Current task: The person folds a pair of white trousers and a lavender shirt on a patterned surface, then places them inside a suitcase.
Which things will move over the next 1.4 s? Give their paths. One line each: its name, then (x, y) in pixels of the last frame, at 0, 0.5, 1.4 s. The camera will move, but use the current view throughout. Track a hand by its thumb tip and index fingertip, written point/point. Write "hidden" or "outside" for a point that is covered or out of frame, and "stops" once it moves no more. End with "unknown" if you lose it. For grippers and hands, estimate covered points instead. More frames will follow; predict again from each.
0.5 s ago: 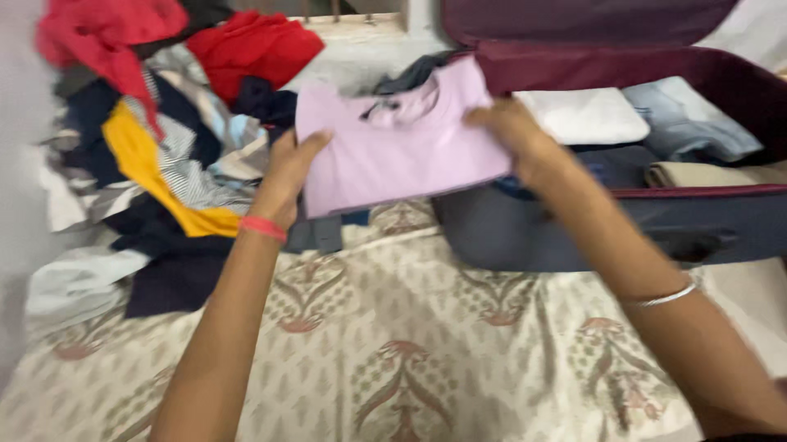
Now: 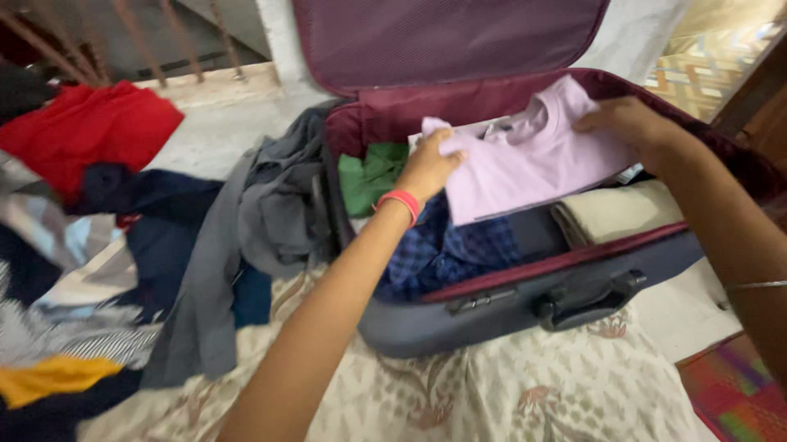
folded lavender shirt: (535, 157) (523, 216) (514, 217)
left hand: (463, 158)/(448, 132) (485, 239)/(456, 193) (507, 260)/(480, 203)
right hand: (581, 128)/(574, 127) (563, 197)/(564, 188) (562, 257)/(542, 189)

